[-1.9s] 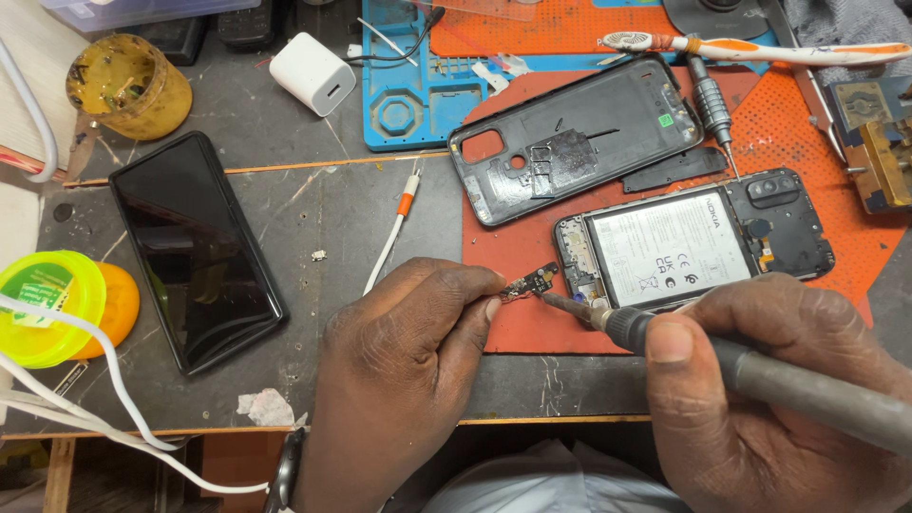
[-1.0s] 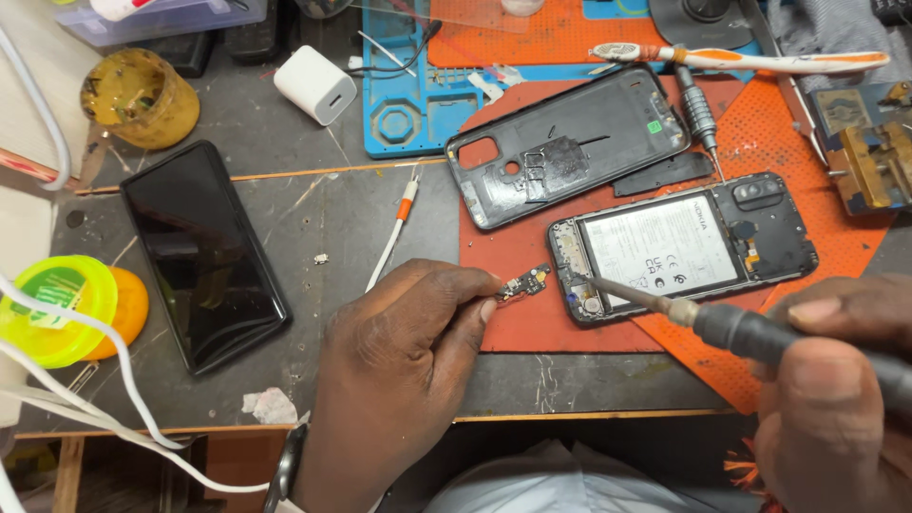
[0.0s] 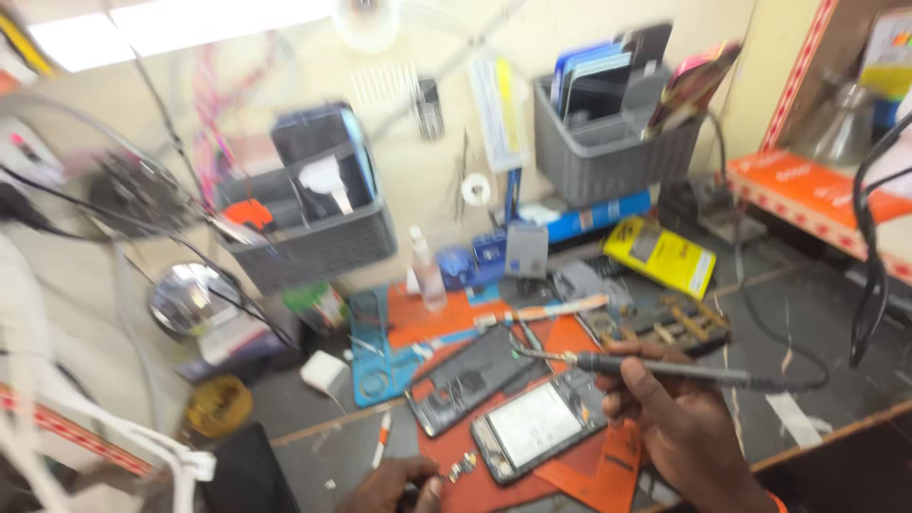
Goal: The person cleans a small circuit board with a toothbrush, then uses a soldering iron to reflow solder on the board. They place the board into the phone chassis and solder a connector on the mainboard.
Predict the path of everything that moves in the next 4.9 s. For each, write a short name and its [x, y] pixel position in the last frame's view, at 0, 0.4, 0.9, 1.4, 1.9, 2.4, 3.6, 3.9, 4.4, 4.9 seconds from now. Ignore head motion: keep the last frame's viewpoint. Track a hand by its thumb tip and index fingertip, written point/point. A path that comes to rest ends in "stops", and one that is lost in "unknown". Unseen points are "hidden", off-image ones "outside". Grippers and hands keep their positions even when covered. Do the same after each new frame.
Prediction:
grey soldering iron with blue display: [667, 370] [678, 342] [581, 289] [585, 307] [606, 315] [595, 317] [488, 347] [468, 346] stops
small black circuit board: [462, 466] [462, 466] [462, 466] [462, 466] [462, 466] [462, 466] [462, 466] [362, 365] stops
left hand: [435, 472]/[428, 459] [434, 424]/[426, 411] [385, 392]/[381, 378] [384, 391]/[380, 380] [399, 396]/[396, 386] [398, 390]/[391, 378] [397, 398]/[384, 389] [398, 403]/[386, 390] stops
right hand: [638, 368]/[616, 351] [636, 332]/[604, 319] [588, 289]/[550, 271] [573, 318]/[556, 288] [581, 331]/[573, 312] [578, 334]/[571, 315] [447, 385]/[453, 329] [424, 402]/[435, 325] stops

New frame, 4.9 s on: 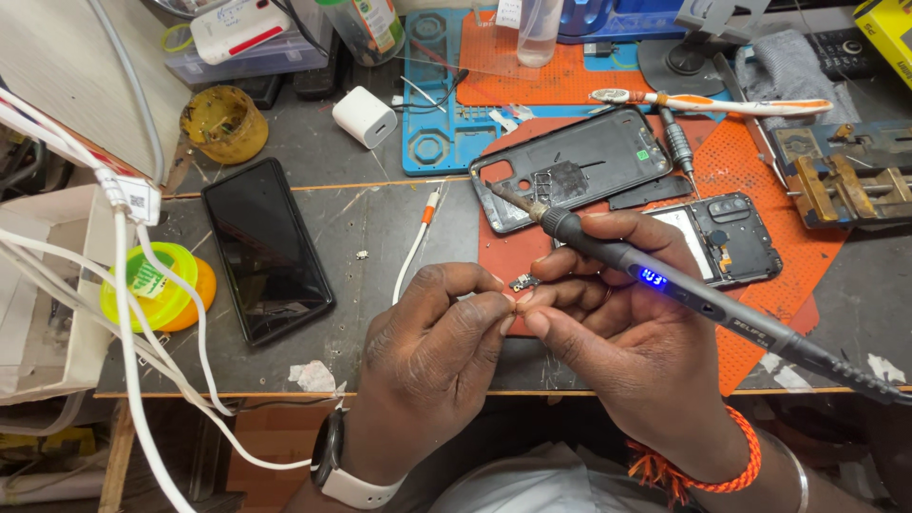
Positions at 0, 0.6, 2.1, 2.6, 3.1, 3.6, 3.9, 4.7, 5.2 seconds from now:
grey soldering iron with blue display: [641, 266] [630, 268] [788, 293] [756, 305] [757, 305] [756, 315] [750, 328] [740, 331] [700, 317]
left hand: [509, 319]/[502, 300] [512, 329]/[504, 317] [519, 295]/[517, 280] [528, 295]/[519, 285] [524, 296]/[518, 282] [527, 296]/[518, 283] stops
right hand: [540, 322]/[586, 224] [532, 326]/[576, 227] [729, 285]/[729, 240] [685, 293]/[712, 258] [681, 295]/[705, 264] [664, 298]/[697, 267] [653, 304]/[683, 268] [647, 306]/[684, 278] [628, 307]/[646, 283]

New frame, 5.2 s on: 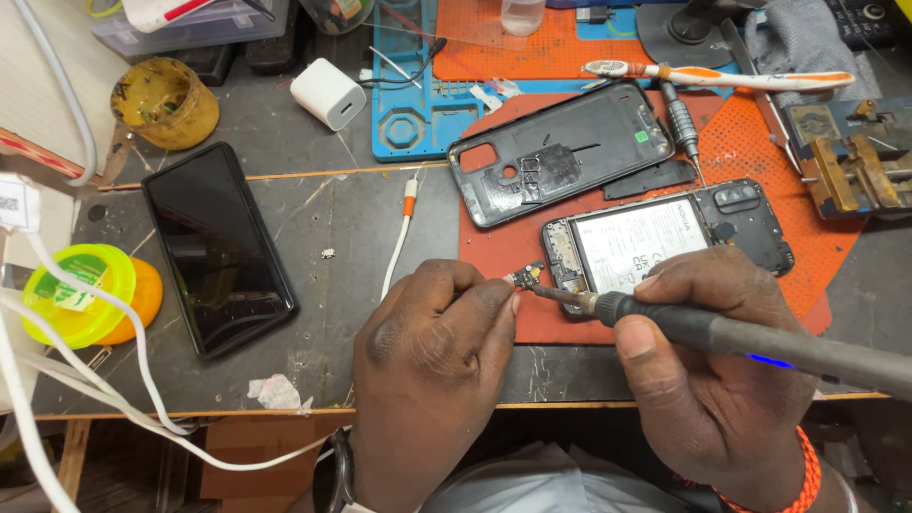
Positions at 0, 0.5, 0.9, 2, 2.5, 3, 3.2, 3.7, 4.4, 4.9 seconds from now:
grey soldering iron with blue display: [720, 333] [712, 333] [718, 330] [716, 328] [714, 332] [715, 342] [710, 352] [725, 331] [726, 322] [728, 316]

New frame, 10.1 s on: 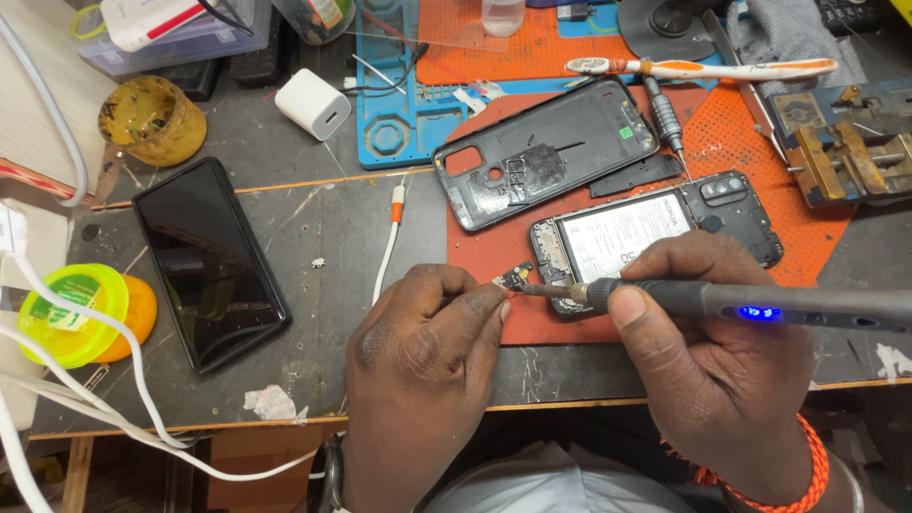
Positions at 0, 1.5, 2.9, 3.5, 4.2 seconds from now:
grey soldering iron with blue display: [714, 301] [715, 306] [713, 307] [729, 359] [717, 318]
right hand: [625, 297]/[629, 289] [624, 301]/[628, 292] [627, 305]/[629, 291] [636, 340]/[664, 302] [630, 319]/[651, 284]

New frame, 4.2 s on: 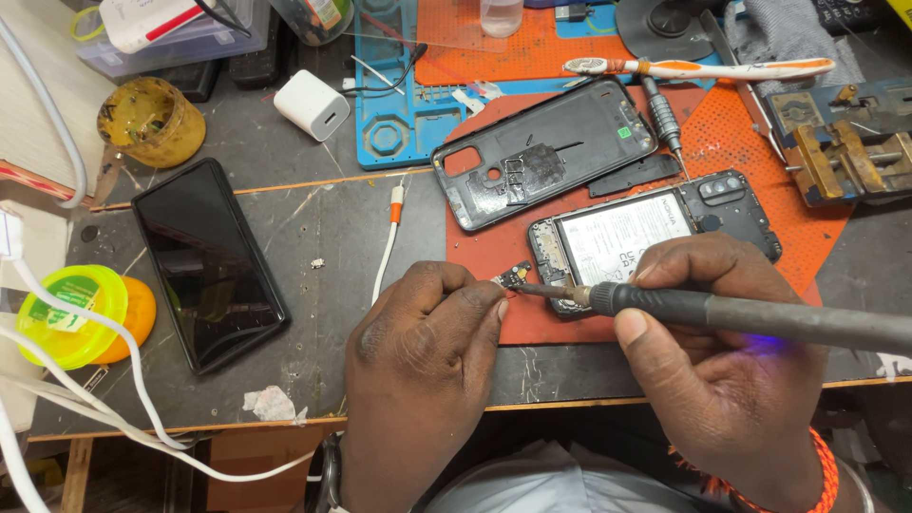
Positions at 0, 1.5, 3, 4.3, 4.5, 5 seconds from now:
right hand: [632, 314]/[653, 278] [636, 302]/[663, 275] [638, 288]/[645, 300] [630, 287]/[641, 301] stops

